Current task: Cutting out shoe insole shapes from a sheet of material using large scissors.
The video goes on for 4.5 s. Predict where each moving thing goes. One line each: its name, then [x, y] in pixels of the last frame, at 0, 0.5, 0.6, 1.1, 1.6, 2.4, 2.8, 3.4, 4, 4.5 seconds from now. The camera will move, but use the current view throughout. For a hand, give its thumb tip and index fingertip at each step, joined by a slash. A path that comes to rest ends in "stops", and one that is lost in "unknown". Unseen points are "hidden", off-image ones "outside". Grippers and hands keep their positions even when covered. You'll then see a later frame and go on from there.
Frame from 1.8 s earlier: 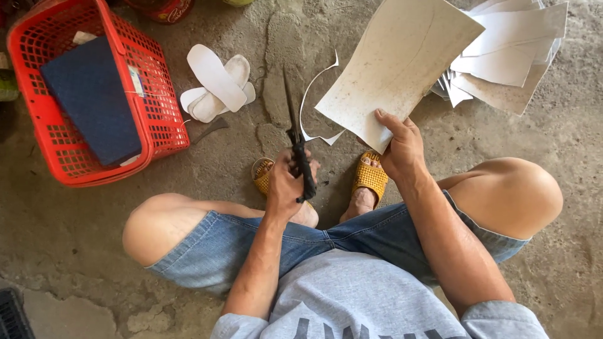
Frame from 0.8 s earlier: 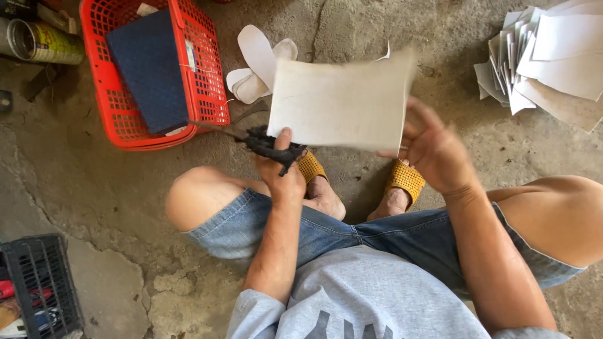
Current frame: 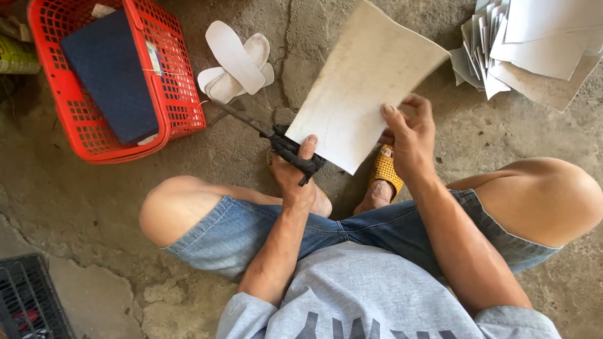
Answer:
large black-handled scissors: [273, 136] [277, 135] [276, 133] [329, 135] [352, 151] [353, 141] [354, 146] [354, 149] stops
white sheet with traced insole outline: [363, 89] [363, 92] [362, 93] [442, 65] [450, 66] [434, 70] [435, 68] [426, 67] [407, 73] [409, 73]
left hand: [314, 133]/[304, 131] [326, 137]/[314, 131] [324, 137]/[311, 130] [354, 161]/[343, 157] [364, 181]/[353, 161] [366, 172]/[354, 157] [361, 175]/[349, 155] [357, 176]/[349, 158] [356, 179]/[345, 157] [354, 181]/[344, 160]
right hand: [389, 108]/[402, 100] [362, 134]/[390, 82] [358, 142]/[385, 83] [395, 110]/[452, 69] [400, 105]/[462, 70] [389, 111]/[447, 72] [395, 112]/[448, 64] [394, 114]/[449, 59] [384, 123]/[429, 60] [390, 120]/[433, 55]

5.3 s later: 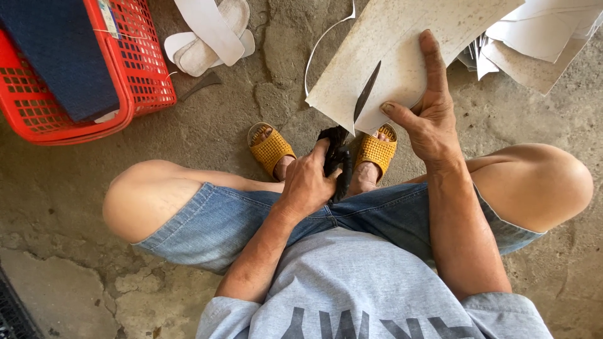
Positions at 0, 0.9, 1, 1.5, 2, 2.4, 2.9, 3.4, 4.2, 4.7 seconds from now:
large black-handled scissors: [346, 135] [348, 137] [348, 137] [349, 136] [348, 136] [349, 133] [359, 125] [358, 125] [352, 128] [344, 123]
white sheet with traced insole outline: [400, 49] [385, 63] [384, 63] [385, 63] [375, 70] [374, 72] [378, 79] [375, 82] [364, 95] [362, 89]
left hand: [342, 167]/[332, 143] [345, 172]/[334, 151] [343, 170]/[332, 149] [345, 166]/[335, 149] [348, 167]/[334, 176] [344, 167]/[329, 172] [346, 169]/[335, 161] [341, 173]/[332, 170] [345, 176]/[340, 172] [333, 170]/[332, 166]
right hand: [382, 106]/[427, 37] [377, 104]/[420, 40] [378, 103]/[420, 40] [381, 103]/[424, 39] [371, 114]/[409, 42] [372, 113]/[410, 42] [378, 103]/[418, 38] [377, 105]/[418, 40] [365, 115]/[399, 53] [361, 105]/[412, 51]

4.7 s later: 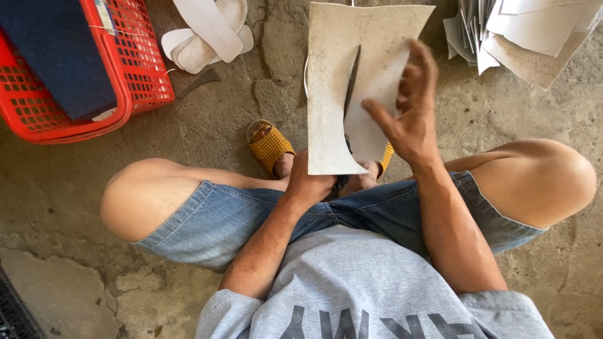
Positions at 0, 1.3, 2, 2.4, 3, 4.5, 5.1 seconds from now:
large black-handled scissors: [345, 119] [342, 134] [338, 136] [335, 136] [338, 134] [346, 132] [344, 129]
white sheet with traced insole outline: [363, 83] [362, 100] [359, 101] [357, 102] [360, 101] [363, 118] [363, 119]
left hand: [333, 165]/[333, 162] [339, 167]/[323, 165] [338, 163]/[320, 171] [332, 167]/[320, 167] [333, 164]/[322, 169] [333, 161]/[324, 174] [342, 155]/[334, 153]
right hand: [362, 99]/[413, 43] [398, 73]/[370, 94] [395, 75]/[361, 99] [393, 76]/[359, 101] [396, 76]/[361, 100] [387, 85]/[378, 95] [378, 90]/[365, 98]

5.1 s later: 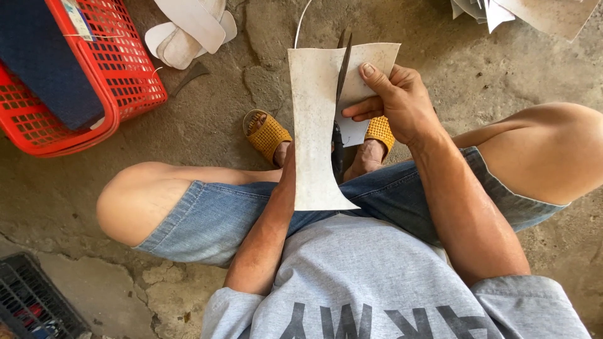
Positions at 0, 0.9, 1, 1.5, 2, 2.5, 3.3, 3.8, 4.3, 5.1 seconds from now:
large black-handled scissors: [336, 113] [287, 116] [296, 109] [327, 114] [323, 110] [323, 110] [297, 94] [241, 95] [279, 85] [332, 107]
white sheet with traced insole outline: [351, 102] [360, 106] [358, 106] [360, 104] [354, 108] [356, 108] [354, 129] [344, 69] [434, 66] [448, 69]
wide white offcut strip: hidden [249, 101] [257, 78] [265, 54] stops
left hand: [336, 141]/[328, 139] [306, 126]/[310, 109] [320, 131]/[312, 114] [331, 150]/[318, 120] [329, 141]/[315, 116] [328, 146]/[317, 120] [329, 127]/[316, 106] [281, 95]/[270, 95] [324, 114]/[304, 104] [343, 149]/[327, 118]
right hand: [362, 68]/[352, 78] [374, 64]/[367, 75] [372, 64]/[368, 74] [365, 68]/[358, 76] [351, 75]/[350, 86] [353, 77]/[352, 86] [333, 113]/[338, 109] [310, 122]/[304, 118] [346, 81]/[343, 92] [357, 76]/[352, 78]

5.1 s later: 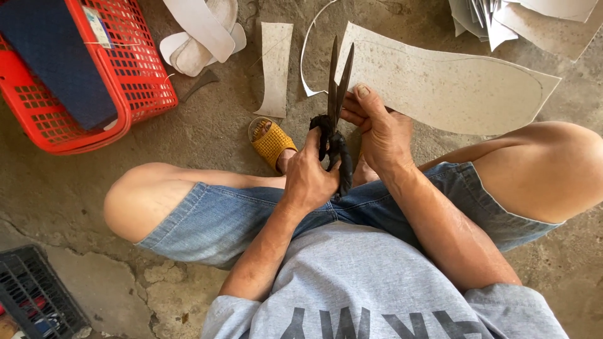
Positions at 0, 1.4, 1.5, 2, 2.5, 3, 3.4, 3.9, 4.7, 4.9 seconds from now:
white sheet with traced insole outline: [445, 87] [447, 82] [456, 86] [451, 88] [452, 84] [451, 82] [459, 58] [454, 42] [432, 36] [427, 36]
left hand: [342, 160]/[328, 128] [334, 153]/[325, 130] [336, 156]/[328, 132] [337, 155]/[323, 123] [333, 155]/[324, 128] [335, 152]/[322, 124] [330, 155]/[319, 129] [337, 157]/[322, 125] stops
right hand: [357, 90]/[352, 92] [358, 89]/[349, 93] [357, 86]/[352, 86] [348, 95]/[347, 96] [352, 92]/[350, 92] [348, 95]/[355, 80] [345, 93]/[361, 74] [358, 82]/[360, 75] stops

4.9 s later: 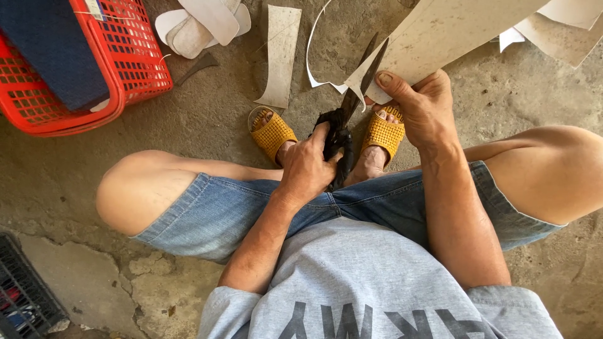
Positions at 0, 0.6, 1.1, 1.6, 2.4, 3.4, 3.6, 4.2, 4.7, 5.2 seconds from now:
large black-handled scissors: [346, 113] [349, 116] [347, 116] [334, 107] [345, 117] [345, 116] [345, 114] [344, 112] [344, 109] [342, 107]
white sheet with traced insole outline: [452, 30] [437, 31] [431, 32] [385, 37] [413, 46] [410, 45] [411, 43] [403, 41] [397, 41] [392, 42]
left hand: [342, 154]/[332, 127] [346, 155]/[334, 126] [343, 156]/[333, 128] [341, 140]/[328, 127] [342, 157]/[328, 123] [343, 151]/[333, 132] [342, 151]/[333, 134] [343, 148]/[333, 132] stops
right hand: [376, 75]/[380, 68] [395, 69]/[390, 58] [388, 71]/[381, 67] [432, 43]/[459, 27] [430, 44]/[413, 52] [424, 47]/[409, 56] [426, 47]/[408, 55] [411, 54]/[395, 61] [400, 61]/[385, 71] [391, 65]/[376, 73]

